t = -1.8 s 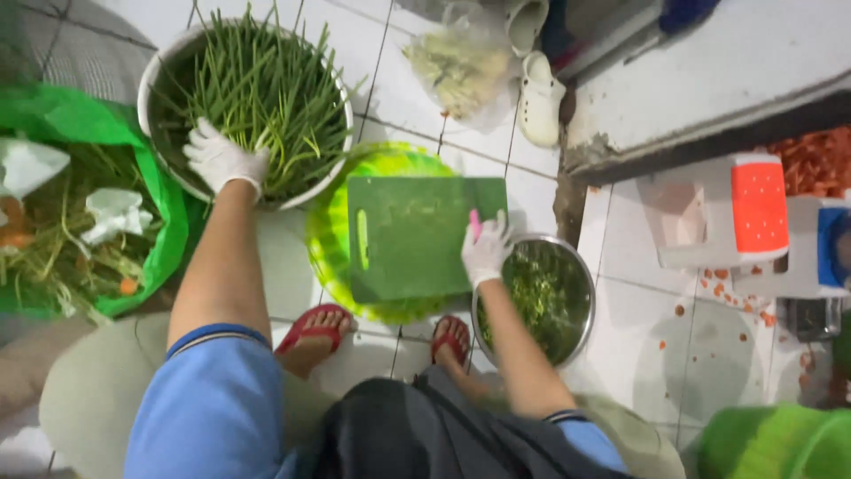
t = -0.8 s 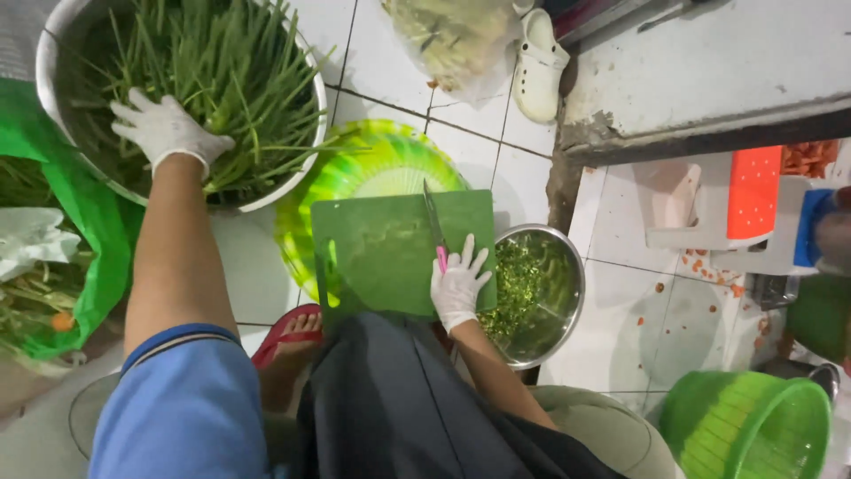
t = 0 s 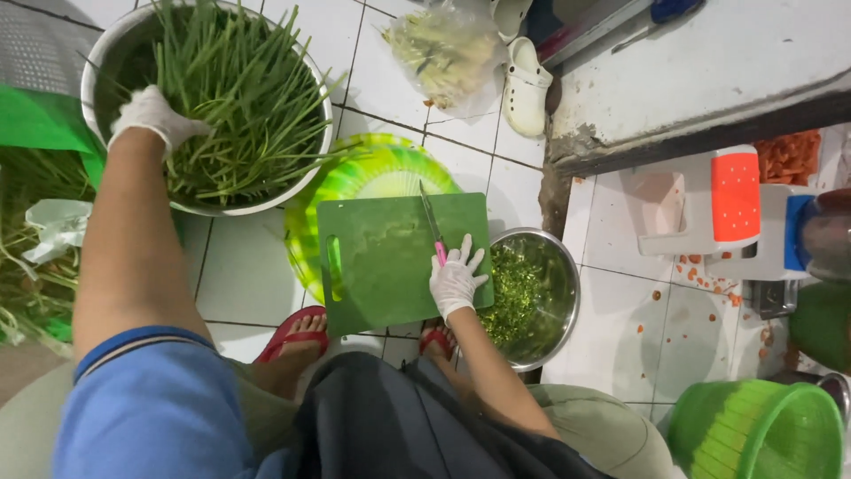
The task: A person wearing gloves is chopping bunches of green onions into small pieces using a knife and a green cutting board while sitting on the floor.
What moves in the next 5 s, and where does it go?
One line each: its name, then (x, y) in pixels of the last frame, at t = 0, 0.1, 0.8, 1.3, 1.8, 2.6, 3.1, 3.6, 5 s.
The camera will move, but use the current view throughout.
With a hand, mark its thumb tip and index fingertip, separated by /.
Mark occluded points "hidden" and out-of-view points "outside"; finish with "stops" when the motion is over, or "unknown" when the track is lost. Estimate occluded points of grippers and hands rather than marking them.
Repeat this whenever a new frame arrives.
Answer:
knife with pink handle: (433, 226) (434, 227) (433, 227) (432, 229) (426, 229) (425, 230) (420, 225) (416, 231) (447, 211)
bunch of green onions: hidden hidden hidden hidden (201, 106) (172, 105) hidden hidden (347, 190)
left hand: (205, 135)/(154, 103) (195, 122)/(119, 57) (266, 208)/(256, 213) (224, 166)/(133, 120) (211, 156)/(157, 134) (175, 147)/(119, 121) unknown
right hand: (433, 261)/(452, 259) (435, 261)/(452, 261) (435, 260)/(453, 258) (430, 261)/(451, 263) (435, 258)/(454, 260) (437, 264)/(456, 262) (441, 259)/(458, 256) (447, 259)/(463, 252) (463, 238)/(473, 237)

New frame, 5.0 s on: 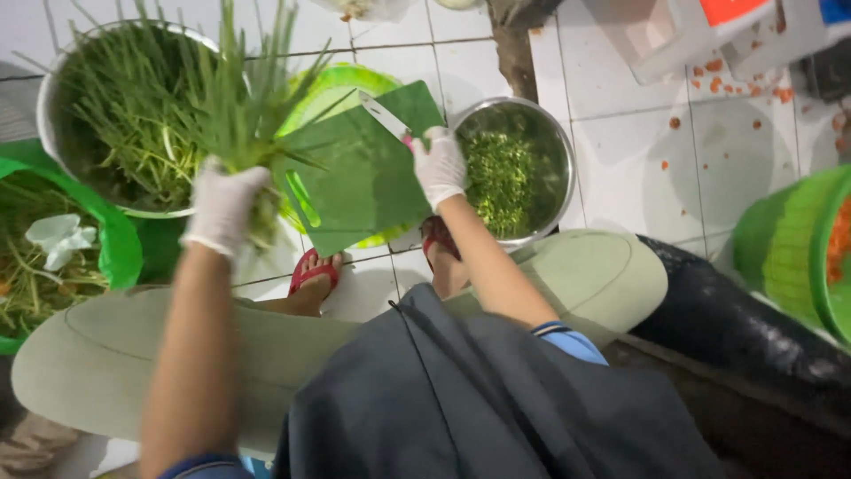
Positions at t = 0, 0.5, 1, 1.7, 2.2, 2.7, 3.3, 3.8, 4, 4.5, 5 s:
bunch of green onions: (246, 133) (329, 146) (331, 156) (348, 166) (356, 162) (355, 157) (376, 163) (359, 163) (349, 150) (330, 140) (330, 146)
left hand: (273, 178)/(253, 159) (353, 165)/(311, 178) (330, 172)/(304, 182) (318, 228)/(313, 231) (344, 249)/(349, 249) (316, 222)/(317, 229) (329, 209)/(308, 207) (352, 198)/(341, 207) (342, 187)/(330, 187) (304, 166)/(326, 172) (287, 167)/(317, 167)
right hand: (414, 145)/(425, 140) (391, 174)/(390, 160) (392, 199)/(395, 205) (405, 184)/(405, 188) (370, 206)/(379, 199) (381, 203)/(382, 201) (414, 178)/(410, 183) (415, 165)/(407, 162) (407, 153)/(402, 157) (360, 177)/(367, 169) (363, 189)/(365, 182)

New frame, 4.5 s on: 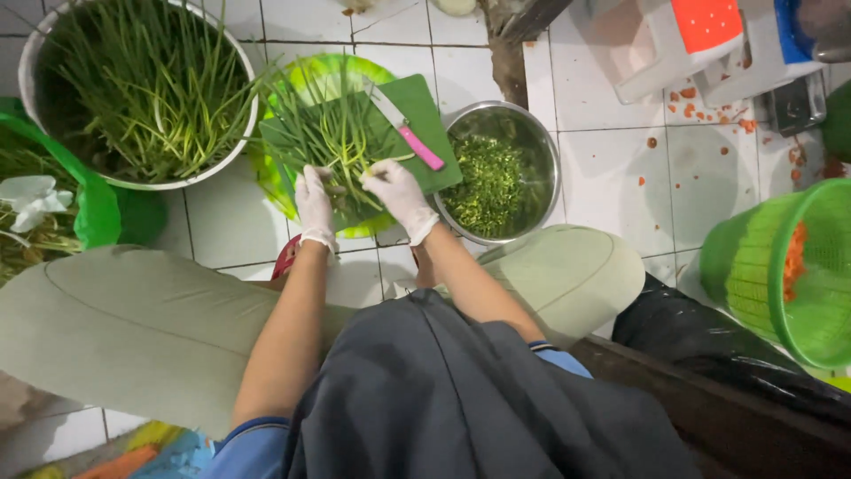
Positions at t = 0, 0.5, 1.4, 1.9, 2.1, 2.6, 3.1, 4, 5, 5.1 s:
bunch of green onions: (332, 144) (332, 149) (337, 149) (330, 142) (326, 146) (322, 149) (316, 147) (272, 106) (270, 101) (265, 99)
left hand: (305, 167)/(325, 175) (289, 166)/(318, 168) (323, 182)/(313, 165) (305, 172)/(318, 188) (315, 176)/(332, 182) (307, 165)/(323, 168) (304, 165)/(228, 177) (293, 109)/(284, 99) (267, 100)/(266, 94) (261, 96)/(269, 91)
right hand: (360, 181)/(367, 174) (362, 193)/(364, 187) (397, 153)/(397, 148) (345, 194)/(349, 187) (336, 204)/(338, 196) (347, 206)/(345, 203) (344, 178)/(339, 169) (360, 151)/(357, 149) (373, 249)/(375, 247) (371, 247)/(373, 245)

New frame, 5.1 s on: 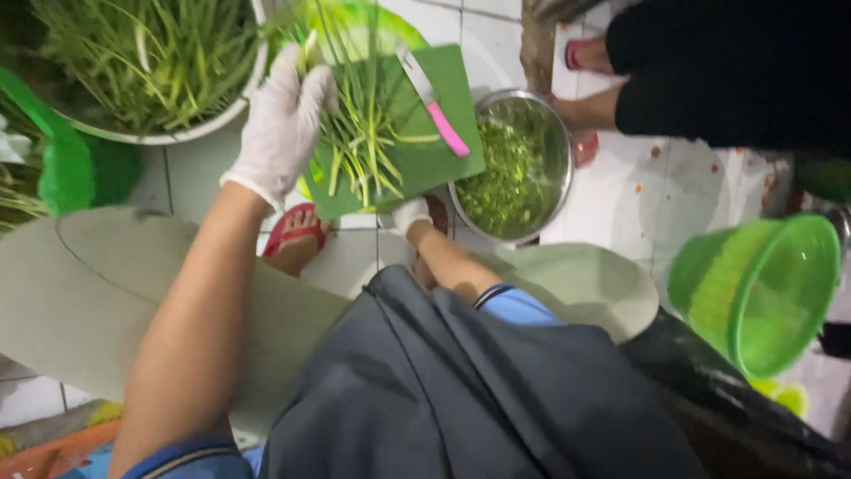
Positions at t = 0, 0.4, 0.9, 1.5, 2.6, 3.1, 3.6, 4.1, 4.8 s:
bunch of green onions: (319, 73) (292, 52) (346, 73) (283, 76) (418, 115) (301, 90) (336, 93) (378, 126) (321, 76)
left hand: (319, 73)/(327, 66) (311, 46)/(318, 67) (385, 87)/(368, 69) (301, 68)/(300, 66) (395, 122)/(404, 80) (327, 95)/(333, 70) (355, 107)/(358, 86) (391, 124)/(401, 84) (337, 77)/(341, 57)
right hand: (388, 229)/(388, 226) (399, 221)/(400, 215) (371, 148)/(375, 135) (376, 179)/(380, 178) (447, 140)/(441, 121) (396, 181)/(398, 176) (476, 217)/(474, 206) (415, 113)/(415, 105) (448, 175)/(446, 177)

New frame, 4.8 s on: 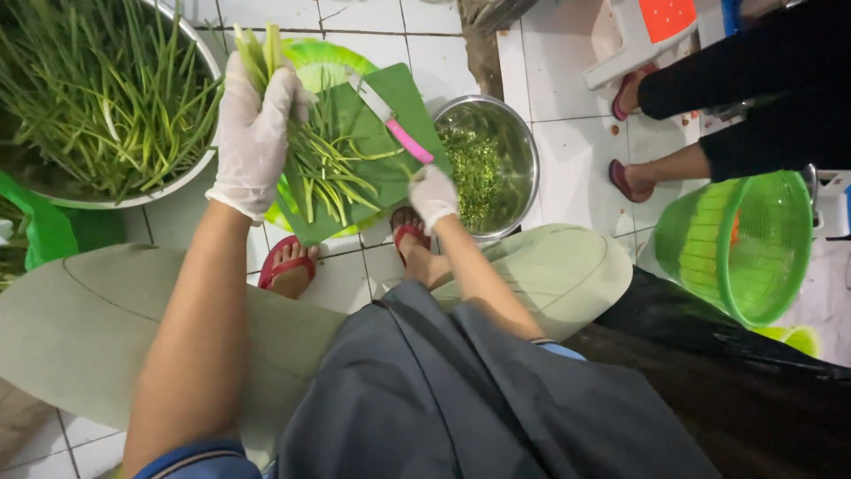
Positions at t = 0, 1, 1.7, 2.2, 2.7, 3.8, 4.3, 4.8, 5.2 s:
bunch of green onions: (273, 80) (269, 91) (325, 117) (260, 85) (264, 111) (323, 121) (305, 116) (259, 125) (255, 123)
left hand: (287, 79)/(288, 62) (284, 94)/(279, 55) (339, 127)/(341, 95) (277, 89)/(256, 36) (262, 87)/(262, 50) (340, 116)/(336, 69) (296, 81)/(299, 71) (191, 52)/(200, 50) (242, 56)/(220, 39)
right hand: (416, 183)/(416, 185) (385, 154)/(384, 155) (377, 147)/(371, 133) (357, 142)/(359, 142) (336, 218)/(340, 219) (328, 77)/(333, 68) (339, 172)/(341, 133) (380, 183)/(373, 164) (422, 157)/(412, 139)

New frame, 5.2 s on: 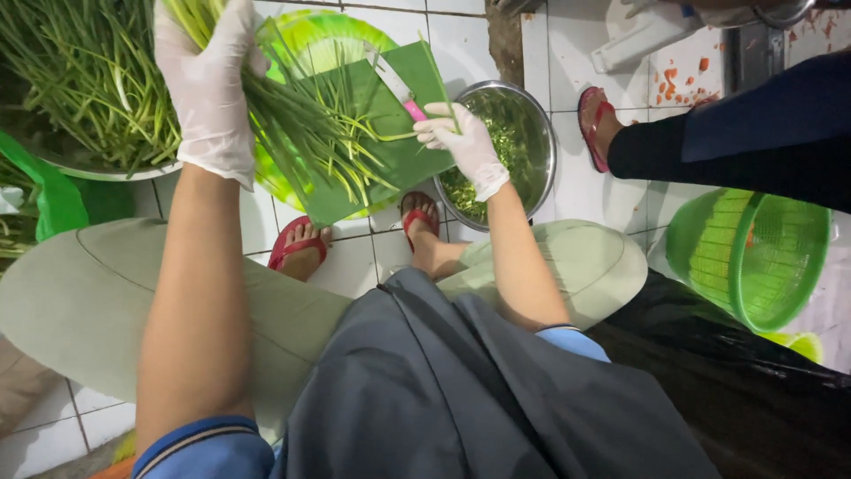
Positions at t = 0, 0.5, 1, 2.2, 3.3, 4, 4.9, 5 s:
bunch of green onions: (259, 87) (275, 71) (286, 79) (345, 120) (360, 122) (356, 100) (339, 67) (324, 60)
left hand: (246, 9)/outside (307, 53)/(265, 8) (300, 38)/(276, 3) (373, 120)/(370, 87) (372, 83)/(369, 74) (371, 51)/(365, 30) (356, 30)/(346, 11) (342, 15)/(329, 1)
right hand: (436, 132)/(427, 112) (417, 96)/(395, 105) (432, 163)/(409, 149) (371, 71)/(385, 55) (463, 150)/(458, 146) (515, 19)/(509, 20) (376, 103)/(375, 88) (380, 95)/(375, 69)

